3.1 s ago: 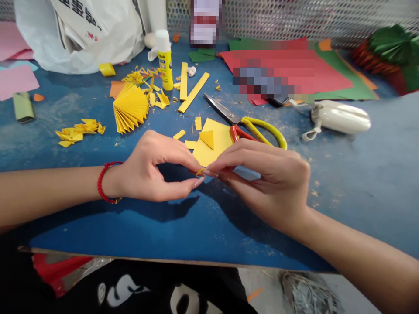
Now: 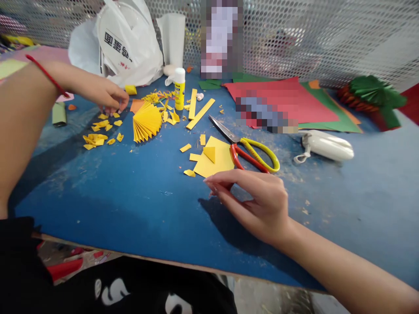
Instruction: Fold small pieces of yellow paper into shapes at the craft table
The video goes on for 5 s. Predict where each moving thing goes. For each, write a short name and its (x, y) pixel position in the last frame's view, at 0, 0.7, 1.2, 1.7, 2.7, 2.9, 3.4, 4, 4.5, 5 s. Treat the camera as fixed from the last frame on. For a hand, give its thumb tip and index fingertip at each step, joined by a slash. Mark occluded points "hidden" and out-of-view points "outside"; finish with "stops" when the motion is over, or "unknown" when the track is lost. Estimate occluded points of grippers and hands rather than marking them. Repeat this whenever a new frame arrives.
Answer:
small folded yellow paper piece: (189, 174) (189, 174) (189, 174) (189, 174) (205, 173) (203, 177) (197, 186) (190, 197) (190, 197) (194, 192)
pile of folded yellow paper pieces: (102, 130) (103, 137) stops
left hand: (128, 113)/(121, 112) (121, 116)/(115, 119) (125, 125)/(121, 123) (186, 169)/(184, 161) (200, 179)/(199, 183) (199, 182)/(199, 188) (205, 180)/(199, 184) (208, 169)/(198, 179) (206, 195)/(186, 192) (201, 202)/(191, 198)
right hand: (217, 184)/(209, 188) (215, 189)/(206, 191) (214, 191)/(204, 191) (202, 183)/(200, 172) (209, 179)/(204, 176) (209, 187)/(203, 188) (201, 190)/(202, 193) (201, 188)/(201, 188) (196, 200)/(197, 200) (206, 190)/(203, 199)

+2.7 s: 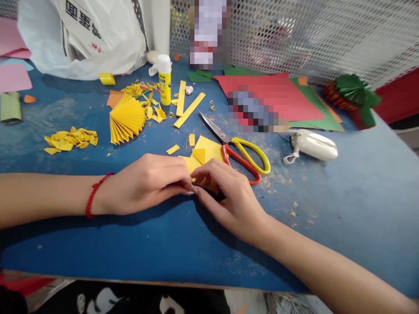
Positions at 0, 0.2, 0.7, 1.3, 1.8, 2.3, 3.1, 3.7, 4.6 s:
small folded yellow paper piece: (193, 181) (191, 185) (184, 196) (176, 209) (176, 209) (181, 203) (179, 209) stops
left hand: (187, 188)/(187, 192) (186, 193)/(187, 198) (193, 190)/(186, 194) (196, 179)/(186, 189) (194, 210)/(172, 204) (189, 214)/(178, 209) (186, 215)/(172, 221) (190, 212)/(175, 213) (191, 220)/(176, 217)
right hand: (197, 187)/(192, 184) (198, 197)/(191, 198) (188, 202)/(190, 203) (189, 198)/(189, 197) (184, 212)/(185, 212) (194, 202)/(191, 211) (187, 215)/(186, 217) (186, 215)/(185, 217) (187, 212)/(183, 217)

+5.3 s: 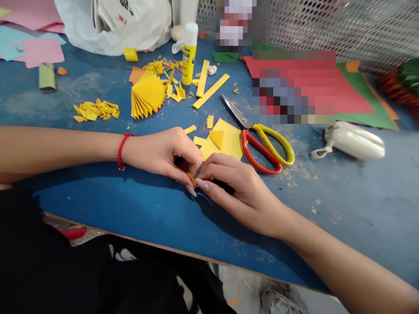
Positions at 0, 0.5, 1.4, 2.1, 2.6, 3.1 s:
left hand: (200, 191)/(185, 187) (201, 189)/(185, 188) (200, 175)/(191, 179) (199, 181)/(190, 182) stops
right hand: (199, 183)/(195, 191) (195, 186)/(196, 191) (206, 182)/(201, 187) (217, 171)/(211, 171) (299, 124)/(306, 107) (312, 112)/(320, 83)

